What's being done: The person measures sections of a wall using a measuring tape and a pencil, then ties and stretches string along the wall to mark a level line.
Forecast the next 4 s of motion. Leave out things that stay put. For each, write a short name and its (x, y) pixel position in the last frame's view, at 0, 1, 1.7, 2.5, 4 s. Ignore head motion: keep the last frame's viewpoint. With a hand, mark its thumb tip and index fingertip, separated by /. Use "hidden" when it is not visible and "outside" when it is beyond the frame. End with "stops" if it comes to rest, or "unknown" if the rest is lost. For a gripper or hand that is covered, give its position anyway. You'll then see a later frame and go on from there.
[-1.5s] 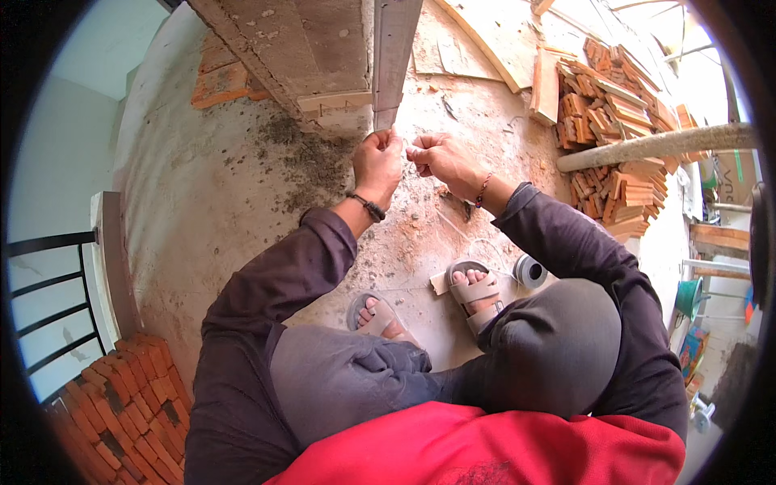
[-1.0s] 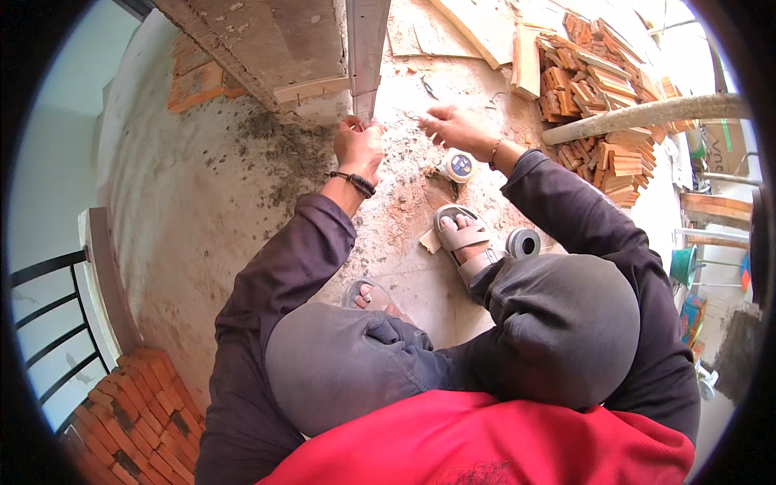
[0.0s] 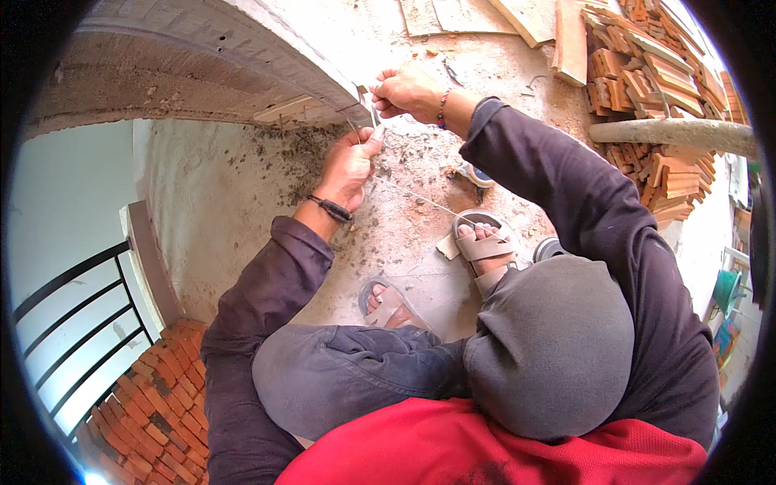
white string: (375, 119) (376, 121) (366, 100) stops
left hand: (380, 135)/(379, 136) (385, 130)/(389, 135) (351, 106)/(361, 103) (349, 107)/(353, 108) (345, 107)/(351, 110)
right hand: (369, 88)/(371, 95) (380, 108)/(377, 111) (383, 105)/(383, 112) (389, 102)/(387, 109) (408, 95)/(415, 98)

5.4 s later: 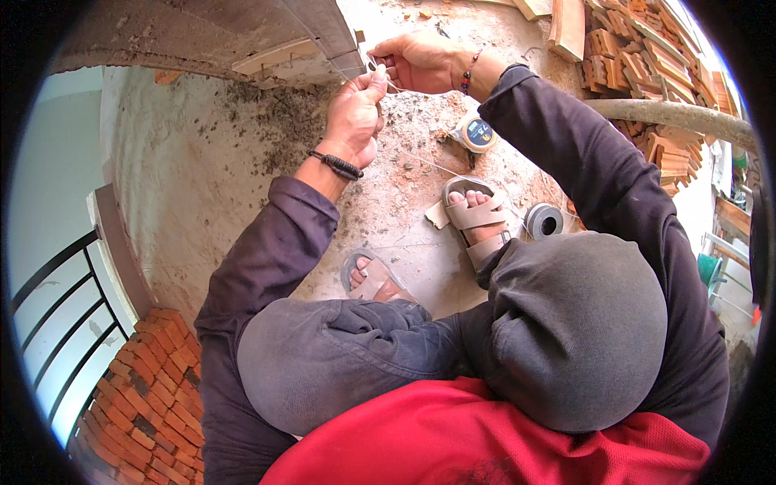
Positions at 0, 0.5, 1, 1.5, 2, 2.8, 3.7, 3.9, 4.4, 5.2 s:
white string: (378, 75) (387, 67) (402, 72) (337, 59) (335, 60) (336, 61) (334, 65) (336, 62) (393, 120) (368, 76)
left hand: (382, 72)/(389, 78) (392, 72)/(395, 77) (387, 73)/(391, 78) (320, 71)/(326, 69) (332, 66)/(333, 64) (330, 69)/(333, 66) (324, 75)/(326, 75) (320, 74)/(327, 71) (366, 81)/(384, 85) (375, 99)/(386, 106)
right hand: (367, 52)/(369, 58) (375, 54)/(385, 68) (379, 49)/(380, 58) (390, 31)/(390, 31) outside outside/(406, 2) outside (420, 21)/(427, 21) (407, 131)/(402, 125) (359, 22)/(357, 29)

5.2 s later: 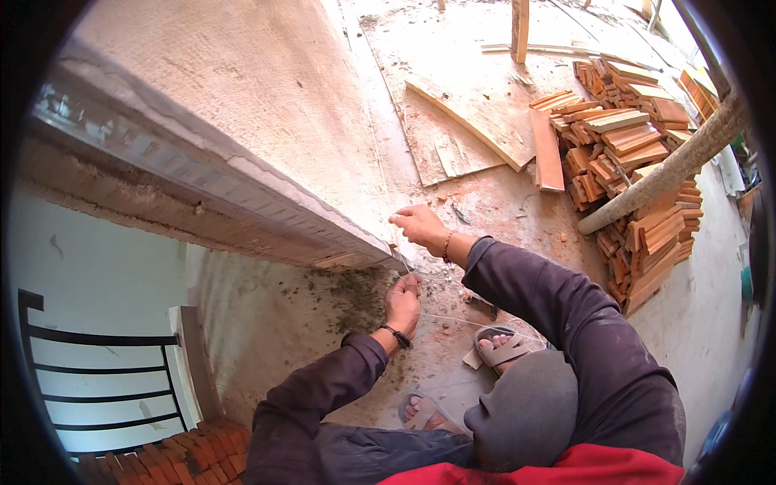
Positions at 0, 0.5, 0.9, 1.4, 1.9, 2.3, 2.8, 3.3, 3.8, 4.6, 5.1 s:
white string: (405, 261) (403, 277) (415, 284) (407, 275) (411, 272) (406, 268) (409, 271) stops
left hand: (412, 277)/(421, 282) (414, 278)/(424, 286) (422, 288)/(432, 293) (409, 287)/(417, 293) (405, 264)/(413, 257) (411, 263)/(414, 259) (407, 266)/(409, 265) (406, 264)/(408, 264) (410, 270)/(408, 273) (412, 261)/(404, 275) (406, 265)/(415, 266)
right hand: (392, 220)/(393, 223) (404, 268)/(408, 275) (413, 264)/(413, 274) (412, 267)/(413, 271) (414, 273)/(411, 275) (417, 273)/(418, 278) (417, 272)/(425, 272) (411, 277)/(414, 271) (415, 278)/(416, 282) (413, 284)/(415, 271) (415, 278)/(417, 285)

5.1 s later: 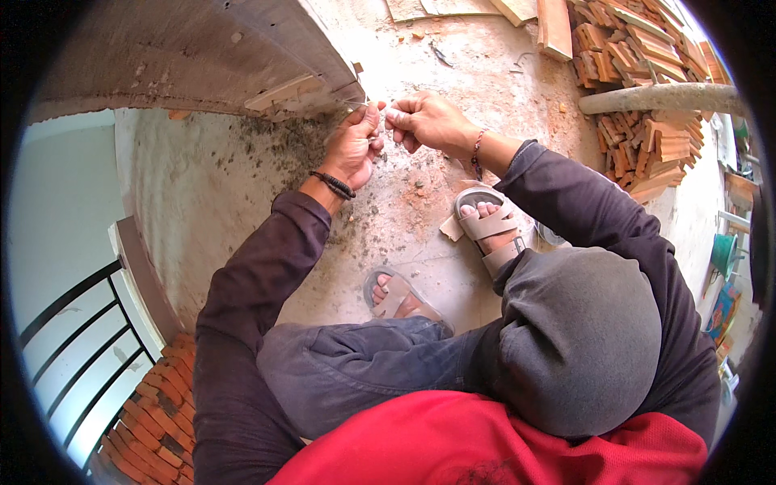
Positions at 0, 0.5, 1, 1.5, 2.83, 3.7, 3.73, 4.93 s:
white string: (380, 113) (374, 106) (378, 104) (380, 102) (339, 93) (394, 126) stops
cream tape measure: hidden hidden hidden hidden (469, 143) (495, 123) (495, 125) (500, 135)
left hand: (372, 104)/(383, 107) (370, 104)/(376, 110) (378, 100)/(379, 107) (379, 96)/(375, 106) (364, 106)/(348, 107) (383, 113)/(379, 109) stops
right hand: (385, 121)/(387, 130) (384, 115)/(385, 120) (396, 110)/(394, 110) (392, 107)/(392, 105) (478, 163)/(460, 137) (491, 134)/(488, 108) (492, 134)/(488, 107) (404, 131)/(411, 135)

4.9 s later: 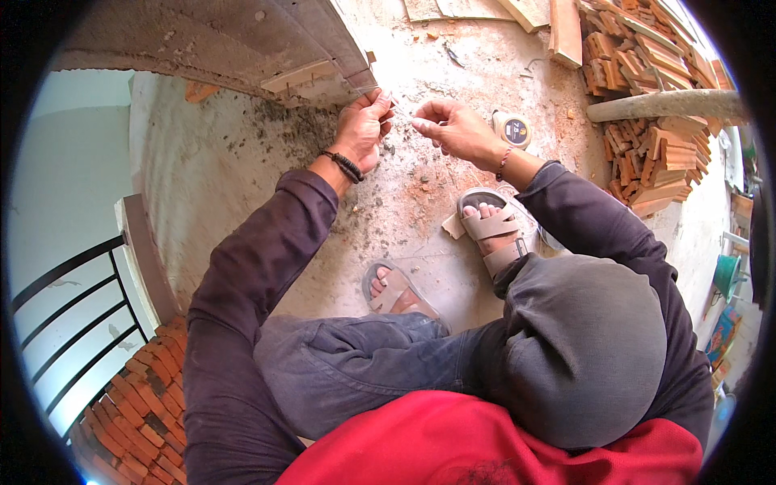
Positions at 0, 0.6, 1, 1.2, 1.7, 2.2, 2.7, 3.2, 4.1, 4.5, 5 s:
white string: (401, 114) (381, 94) (375, 112) (367, 112) (372, 108) (391, 102) (379, 96) (384, 98) (373, 105) (382, 101) (385, 96)
left hand: (384, 94)/(389, 97) (386, 94)/(398, 103) (360, 104)/(373, 114) (350, 98)/(361, 106) (360, 97)/(370, 103) (371, 92)/(385, 94) (377, 89)/(394, 94) (371, 93)/(384, 92) (370, 102)/(379, 103) (369, 99)/(379, 94) (378, 102)/(391, 97)
right hand: (414, 124)/(420, 129) (381, 88)/(383, 98) (395, 78)/(398, 89) (401, 88)/(412, 96) (409, 88)/(416, 98) (394, 114)/(401, 119) (383, 112)/(381, 100) (390, 103)/(388, 96) (379, 98)/(385, 98) (381, 96)/(388, 97) (387, 94)/(389, 98)

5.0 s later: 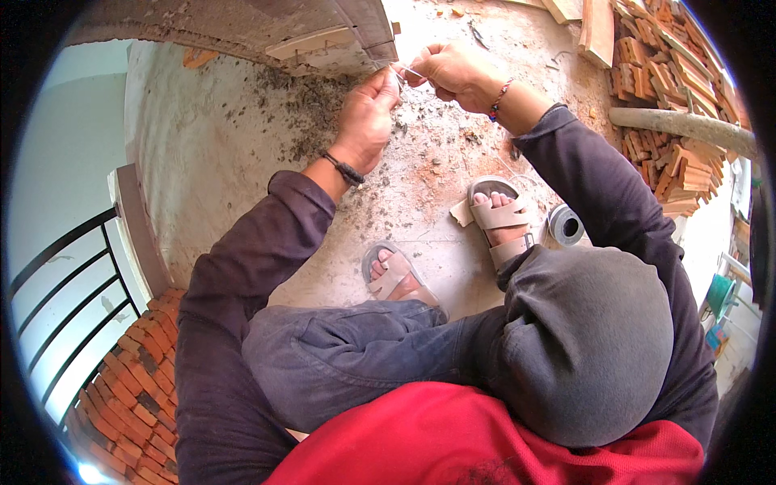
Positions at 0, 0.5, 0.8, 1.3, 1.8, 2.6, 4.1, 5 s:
white string: (404, 70) (398, 81) (376, 75) (377, 73) (406, 90) (403, 70) (404, 68) (402, 99)
grey string spool: (565, 224) (565, 224) (565, 224) (565, 224) (565, 224) (565, 224) (565, 224) (565, 184)
left hand: (396, 76)/(410, 73) (390, 95)/(377, 107) (354, 94)/(338, 108) (358, 100)/(342, 122) (426, 111)/(421, 114) (403, 64)/(405, 65) (411, 65)/(413, 68) (404, 70)/(384, 77)
right hand: (406, 69)/(407, 74) (409, 80)/(421, 80) (419, 52)/(437, 58) (429, 60)/(432, 60) (404, 85)/(411, 85) (404, 77)/(409, 72) (411, 77)/(411, 83) (553, 188)/(568, 156)

